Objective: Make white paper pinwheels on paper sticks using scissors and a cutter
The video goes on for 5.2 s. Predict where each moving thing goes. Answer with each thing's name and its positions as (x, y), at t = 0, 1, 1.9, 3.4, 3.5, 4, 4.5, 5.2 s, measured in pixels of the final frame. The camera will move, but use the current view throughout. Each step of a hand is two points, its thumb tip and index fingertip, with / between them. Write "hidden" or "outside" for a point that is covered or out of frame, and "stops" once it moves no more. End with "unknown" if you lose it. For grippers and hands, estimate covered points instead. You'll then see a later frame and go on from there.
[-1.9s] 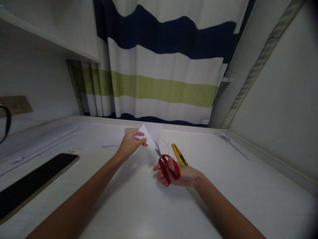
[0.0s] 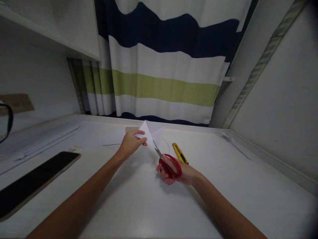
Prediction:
white creased paper square: (151, 135) (151, 134) (148, 140) (156, 135) (152, 132) (145, 129) stops
red-handled scissors: (165, 161) (165, 159) (190, 139) (177, 148) (172, 153) (169, 153) (168, 152) (167, 163)
left hand: (148, 139)/(146, 134) (147, 139)/(145, 133) (139, 142)/(143, 137) (152, 143)/(152, 135) (149, 140)/(148, 133) (143, 138)/(140, 131) stops
right hand: (163, 155)/(158, 170) (164, 154)/(162, 169) (179, 142)/(180, 148) (168, 149)/(170, 154) (166, 154)/(169, 158) (169, 157)/(169, 156) (165, 158)/(168, 153) (169, 157)/(159, 171)

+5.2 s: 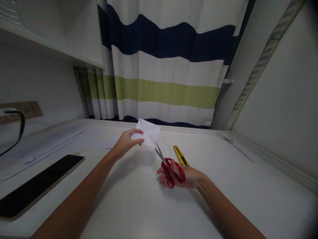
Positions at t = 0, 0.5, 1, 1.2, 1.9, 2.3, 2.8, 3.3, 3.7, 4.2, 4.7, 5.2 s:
white creased paper square: (148, 133) (151, 136) (151, 137) (151, 138) (151, 137) (150, 138) (150, 137) (150, 138) (150, 138) (144, 137) (154, 155) (165, 142)
red-handled scissors: (167, 165) (166, 165) (166, 164) (166, 164) (165, 164) (165, 164) (165, 163) (165, 163) (165, 163) (171, 162) (174, 153) (183, 150)
left hand: (144, 140)/(144, 134) (148, 143)/(148, 138) (149, 144)/(148, 138) (148, 144)/(148, 138) (148, 144)/(148, 138) (147, 144)/(148, 138) (147, 145)/(148, 139) (147, 145)/(148, 139) (146, 145)/(148, 140) (140, 144)/(141, 138) (148, 157)/(155, 147) (158, 149)/(159, 138)
right hand: (169, 159)/(159, 173) (169, 158)/(159, 173) (171, 157)/(159, 173) (171, 157)/(159, 173) (169, 157)/(162, 174) (168, 156)/(160, 174) (165, 158)/(160, 174) (164, 158)/(163, 174) (164, 159)/(163, 175) (169, 157)/(173, 170) (165, 159)/(170, 157) (173, 151)/(177, 152)

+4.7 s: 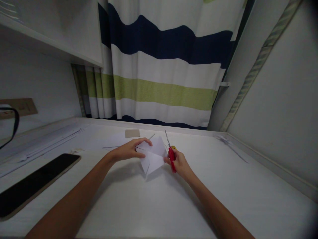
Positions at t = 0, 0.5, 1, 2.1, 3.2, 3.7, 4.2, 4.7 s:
white creased paper square: (152, 155) (163, 142) (149, 136) (145, 133) (147, 135) stops
red-handled scissors: (171, 153) (180, 150) (169, 153) (163, 158) (163, 163) stops
left hand: (146, 156)/(152, 146) (156, 148)/(156, 138) (146, 146)/(146, 139) (140, 140)/(142, 134) (141, 142)/(144, 136) stops
right hand: (163, 159)/(167, 157) (170, 151)/(175, 152) (167, 155)/(167, 157) (160, 162)/(157, 161) (164, 164)/(157, 171) (165, 162)/(158, 170) (166, 162)/(158, 170) (168, 160)/(158, 170)

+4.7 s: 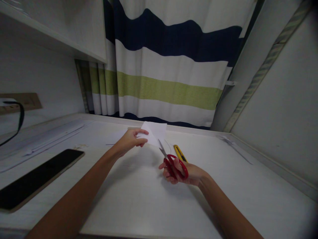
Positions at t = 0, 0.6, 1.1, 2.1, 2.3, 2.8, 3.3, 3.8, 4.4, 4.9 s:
white creased paper square: (153, 133) (152, 133) (153, 133) (152, 133) (152, 132) (152, 134) (152, 134) (151, 132) (149, 126) (151, 128)
red-handled scissors: (169, 160) (170, 160) (169, 160) (169, 158) (169, 159) (168, 159) (169, 159) (171, 159) (174, 155) (175, 152)
left hand: (147, 141)/(149, 135) (147, 141)/(149, 134) (147, 141)/(150, 135) (147, 141)/(149, 134) (146, 141)/(149, 134) (146, 142)/(149, 135) (146, 142)/(149, 135) (143, 141)/(147, 134) (144, 134)/(146, 129) (145, 135)/(144, 130)
right hand: (173, 158)/(162, 169) (175, 159)/(163, 169) (174, 158)/(163, 168) (169, 156)/(163, 168) (169, 156)/(163, 169) (169, 155)/(165, 170) (169, 157)/(168, 169) (170, 157)/(171, 170) (172, 157)/(175, 161) (168, 158)/(172, 155)

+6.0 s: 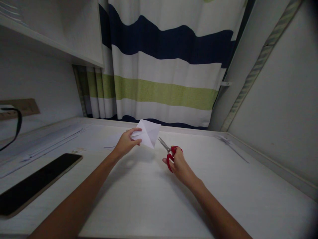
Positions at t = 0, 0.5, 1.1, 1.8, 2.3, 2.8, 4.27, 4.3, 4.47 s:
white creased paper square: (148, 133) (150, 133) (152, 134) (154, 137) (158, 141) (158, 140) stops
red-handled scissors: (170, 153) (165, 164) (167, 164) (167, 162) (168, 160) stops
left hand: (142, 140)/(142, 131) (143, 141)/(144, 131) (144, 142)/(147, 132) (148, 144)/(149, 134) (153, 147)/(153, 136) stops
right hand: (164, 160)/(170, 151) (169, 157)/(160, 172) (169, 161)/(164, 175) (170, 157)/(162, 173) (170, 157)/(163, 169) (173, 157)/(163, 171) (173, 155)/(162, 166) stops

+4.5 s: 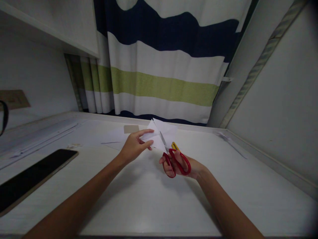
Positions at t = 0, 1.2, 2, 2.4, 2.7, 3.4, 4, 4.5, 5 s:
white creased paper square: (158, 134) (159, 133) (151, 125) (150, 123) (149, 124) (148, 124) (160, 168) (163, 167) (163, 171)
red-handled scissors: (169, 154) (170, 154) (179, 152) (180, 147) (180, 148) (194, 145) (199, 154) stops
left hand: (154, 142)/(154, 132) (154, 141)/(153, 131) (144, 132)/(143, 123) (143, 130)/(141, 122) (143, 131)/(141, 122) (142, 130)/(140, 122) (150, 158)/(145, 164) (156, 171)/(163, 162) (156, 172)/(157, 170)
right hand: (175, 150)/(162, 162) (174, 150)/(165, 164) (173, 151)/(174, 158) (176, 147)/(179, 152) (177, 147)/(180, 151) (191, 145)/(195, 149) (201, 154)/(201, 153) (171, 160)/(175, 163) (164, 162)/(165, 159)

